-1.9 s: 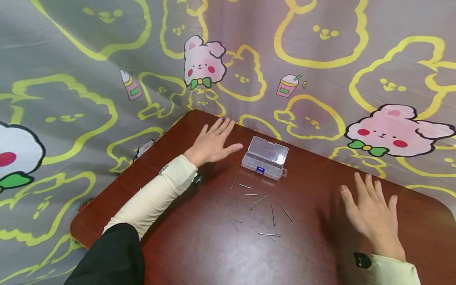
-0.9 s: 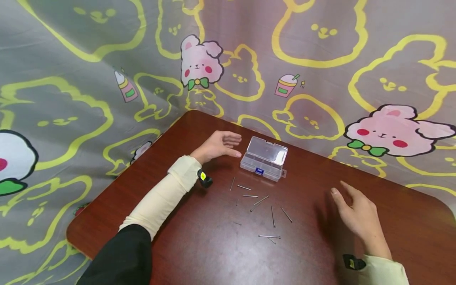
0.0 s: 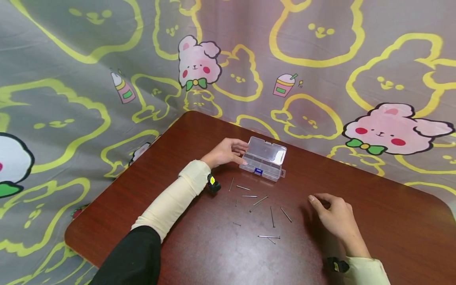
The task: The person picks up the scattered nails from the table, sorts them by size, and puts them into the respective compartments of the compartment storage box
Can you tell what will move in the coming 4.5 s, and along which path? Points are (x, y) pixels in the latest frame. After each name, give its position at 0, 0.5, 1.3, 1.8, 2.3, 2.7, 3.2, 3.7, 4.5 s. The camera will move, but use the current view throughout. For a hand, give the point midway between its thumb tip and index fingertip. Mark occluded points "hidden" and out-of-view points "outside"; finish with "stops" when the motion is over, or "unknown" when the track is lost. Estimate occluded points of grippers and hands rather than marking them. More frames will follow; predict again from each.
long silver nail: (286, 215) (286, 215) (286, 215) (286, 215) (285, 214) (285, 213) (289, 206) (285, 199) (280, 186)
right hand: (311, 196) (302, 203) (297, 207) (292, 216) (290, 221) (292, 223) (293, 214) (294, 203) (286, 187)

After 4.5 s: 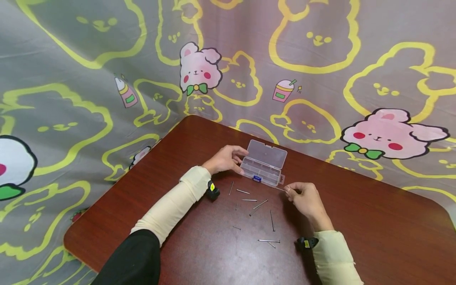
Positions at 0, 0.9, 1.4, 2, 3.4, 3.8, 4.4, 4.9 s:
long silver nail: (280, 189) (272, 173) (268, 176) hidden hidden hidden hidden hidden
long silver nail: (272, 221) (272, 221) (272, 221) (272, 221) (272, 220) (269, 221) (270, 214) (271, 203)
right hand: (286, 190) (277, 174) (273, 173) (277, 182) (272, 229) (274, 233) (279, 221) (281, 207)

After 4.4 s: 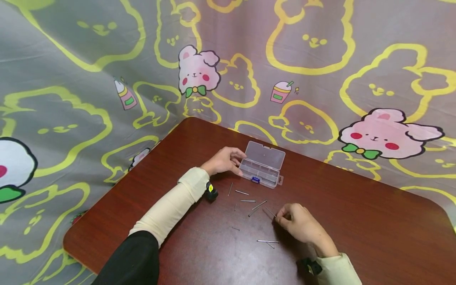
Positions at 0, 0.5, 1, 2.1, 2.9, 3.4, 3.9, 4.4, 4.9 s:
long silver nail: (269, 215) (270, 204) (268, 191) (263, 166) (260, 166) hidden hidden hidden hidden
right hand: (278, 221) (279, 207) (277, 193) (271, 169) (268, 167) (273, 169) (275, 181) (271, 192) (267, 198)

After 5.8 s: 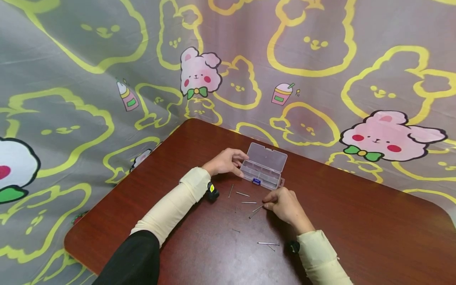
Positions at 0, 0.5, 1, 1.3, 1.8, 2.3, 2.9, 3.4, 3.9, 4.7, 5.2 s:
long silver nail: (259, 208) (259, 207) (260, 207) (259, 205) (260, 201) (262, 194) (263, 185) (262, 179) (264, 172) (262, 167) (261, 168)
right hand: (263, 204) (266, 206) (267, 209) (269, 206) (271, 201) (272, 194) (271, 189) (270, 181) (272, 176) stops

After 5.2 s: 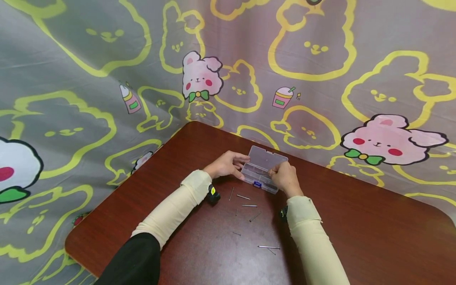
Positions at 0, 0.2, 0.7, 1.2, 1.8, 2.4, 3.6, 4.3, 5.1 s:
long silver nail: (269, 247) (269, 247) (269, 247) (269, 247) (269, 247) (269, 247) (269, 248) (269, 242) (268, 219)
right hand: (271, 177) (270, 177) (274, 176) (279, 184) (280, 202) (276, 224) (279, 250) (282, 247) (278, 223)

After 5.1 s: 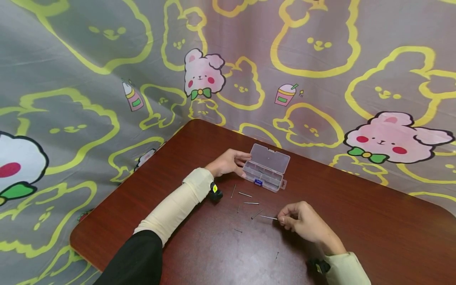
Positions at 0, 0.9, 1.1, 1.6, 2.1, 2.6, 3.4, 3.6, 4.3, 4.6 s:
long silver nail: (269, 217) (269, 197) (269, 192) (269, 181) (269, 174) (267, 169) (266, 169) hidden hidden hidden
right hand: (280, 221) (277, 199) (278, 195) (278, 186) (277, 179) (276, 174) (277, 173) (279, 176) (278, 201) (277, 214)

